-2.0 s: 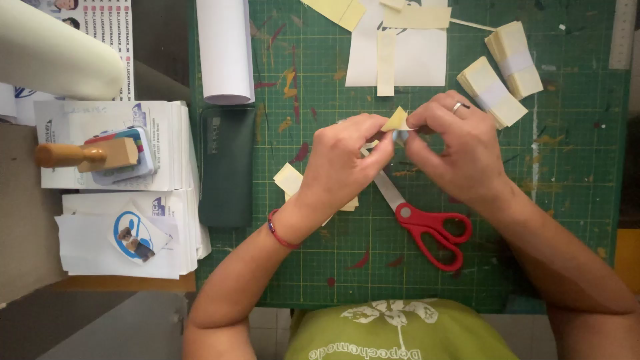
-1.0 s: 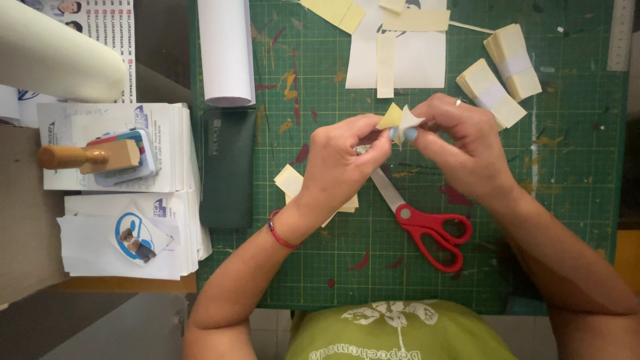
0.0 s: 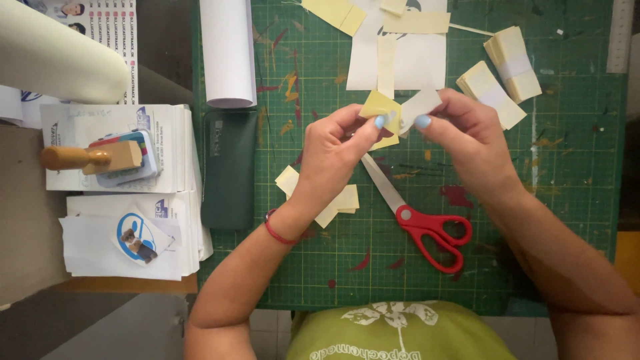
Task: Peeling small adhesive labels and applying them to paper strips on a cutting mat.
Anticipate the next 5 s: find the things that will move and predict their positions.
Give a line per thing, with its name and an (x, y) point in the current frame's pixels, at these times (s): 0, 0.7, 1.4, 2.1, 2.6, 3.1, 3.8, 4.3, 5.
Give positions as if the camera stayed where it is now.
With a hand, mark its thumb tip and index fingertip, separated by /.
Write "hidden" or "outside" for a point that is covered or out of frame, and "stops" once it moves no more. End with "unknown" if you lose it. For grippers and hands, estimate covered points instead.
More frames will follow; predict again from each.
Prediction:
yellow label backing strip with white flap: (392, 113) (391, 117) (387, 114) (383, 111) (403, 131) (399, 121) (393, 121) (393, 120) (371, 118)
small clear adhesive label: (390, 117) (384, 110) (377, 103) (379, 104) (403, 127) (400, 124) (401, 129) (402, 128) (424, 109)
left hand: (382, 119)/(392, 113) (374, 123)/(381, 120) (374, 119)/(380, 123) (380, 121)/(388, 99) (396, 141)/(402, 133) (389, 137)/(396, 128) (390, 138)/(397, 129) (388, 138)/(396, 128) (358, 129)/(369, 114)
right hand: (417, 118)/(404, 117) (436, 130)/(414, 104) (409, 121)/(408, 117) (417, 134)/(398, 122) (429, 112)/(447, 97) (408, 119)/(408, 113) (402, 125)/(405, 115) (406, 121)/(407, 117) (433, 106)/(424, 107)

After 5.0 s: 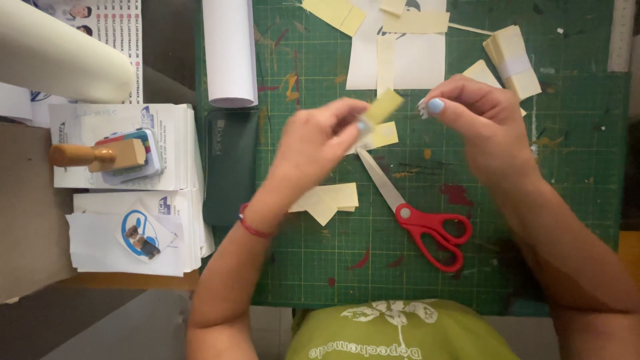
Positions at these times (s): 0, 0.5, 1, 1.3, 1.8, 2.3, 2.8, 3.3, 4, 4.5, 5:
yellow label backing strip with white flap: (371, 117) (327, 106) (315, 115) stops
small clear adhesive label: (423, 108) (419, 113) (415, 112) (412, 113) (397, 115) (392, 139) (399, 137) (380, 134) (385, 138) stops
left hand: (357, 128)/(369, 113) (310, 103)/(318, 83) (350, 109)/(363, 102) (403, 167)/(413, 126) (393, 166)/(400, 115) (371, 163)/(392, 144) (347, 156)/(371, 133) (356, 174)/(357, 144) (345, 176)/(345, 143) (342, 179)/(349, 143) (337, 175)/(347, 144)
right hand: (431, 104)/(422, 105) (429, 109)/(421, 109) (422, 109)/(417, 110) (420, 105)/(423, 106) (410, 127)/(405, 119) (401, 137)/(400, 131) (401, 137)/(406, 134) (385, 131)/(384, 134) (406, 152)/(402, 148) (406, 158)/(394, 151) (402, 155)/(392, 142)

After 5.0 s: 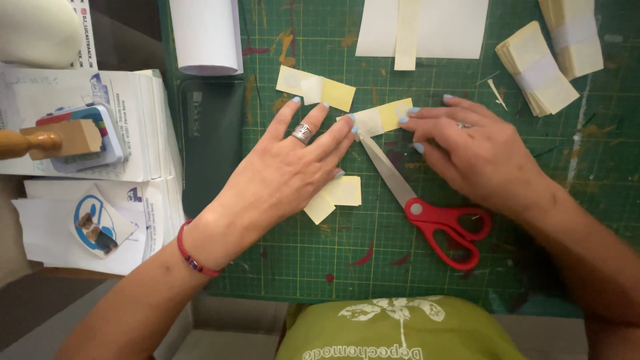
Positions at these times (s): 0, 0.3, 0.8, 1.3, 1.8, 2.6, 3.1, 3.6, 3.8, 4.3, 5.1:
small clear adhesive label: (401, 121) (399, 123) (388, 117) (386, 116) (386, 117) (383, 119) (383, 119) (383, 119) (384, 119) (384, 120) (387, 115)
left hand: (340, 165)/(353, 127) (347, 167)/(351, 129) (338, 153)/(364, 124) (356, 158)/(363, 125) (357, 155)/(359, 128) (358, 159)/(359, 127) (356, 158)/(359, 128) (357, 157)/(358, 129) (356, 156)/(357, 128) (357, 154)/(355, 132) (355, 150)/(358, 127)
right hand: (419, 144)/(408, 128) (411, 123)/(404, 114) (394, 108)/(391, 104) (391, 107)/(391, 102) (393, 111)/(395, 107) (391, 110)/(398, 109) (391, 110)/(398, 109) (391, 112)/(400, 108) (391, 112)/(400, 108) (390, 110)/(400, 105) (430, 100)/(428, 84)

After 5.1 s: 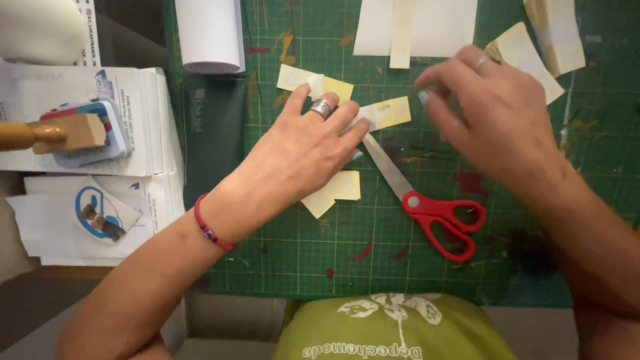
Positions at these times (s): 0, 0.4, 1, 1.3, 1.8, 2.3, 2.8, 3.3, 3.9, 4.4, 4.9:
left hand: (356, 143)/(358, 121) (356, 144)/(357, 123) (355, 139)/(352, 127) (354, 139)/(355, 123) (346, 147)/(354, 123) (227, 219)/(247, 205) (167, 323)/(116, 316) (426, 339)/(411, 343) (456, 311)/(449, 320) (377, 169)/(384, 184) (342, 145)/(358, 130)
right hand: (427, 94)/(425, 79) (415, 108)/(393, 107) (413, 98)/(395, 100) (406, 115)/(398, 115) (408, 122)/(395, 124) (432, 122)/(419, 124) (383, 198)/(355, 185) outside/(351, 311) outside/(370, 302) (441, 111)/(427, 105) (427, 110)/(408, 110)

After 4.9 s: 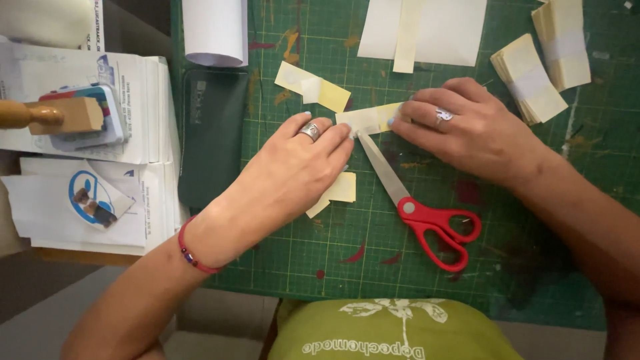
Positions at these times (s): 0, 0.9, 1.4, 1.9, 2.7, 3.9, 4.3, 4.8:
left hand: (328, 153)/(345, 139) (333, 138)/(348, 118) (339, 130)/(347, 134) (344, 131)/(344, 140) (343, 135)/(350, 139) stops
right hand: (416, 123)/(397, 122) (412, 118)/(401, 119) (422, 111)/(404, 109) (395, 108)/(392, 102) (396, 109)/(395, 106) (407, 112)/(387, 105) (391, 111)/(394, 102) (395, 105)/(398, 103)

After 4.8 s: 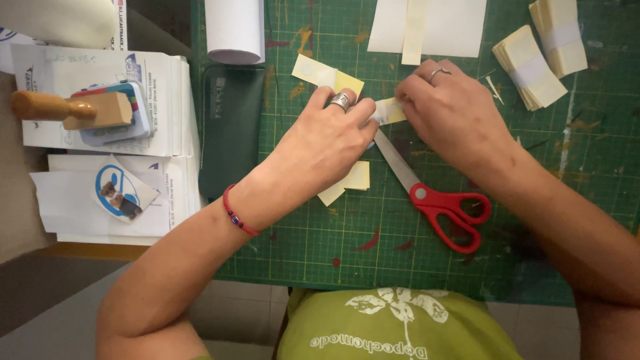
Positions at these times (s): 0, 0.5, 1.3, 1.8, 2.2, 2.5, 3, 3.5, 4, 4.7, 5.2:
right hand: (403, 97)/(406, 94) (413, 106)/(394, 102) (410, 111)/(394, 104) (418, 113)/(393, 104) (413, 111)/(393, 105) (413, 111)/(394, 103) (422, 113)/(404, 111) (426, 119)/(400, 113) (390, 110)/(399, 103) (408, 95)/(402, 99) (397, 101)/(396, 98)

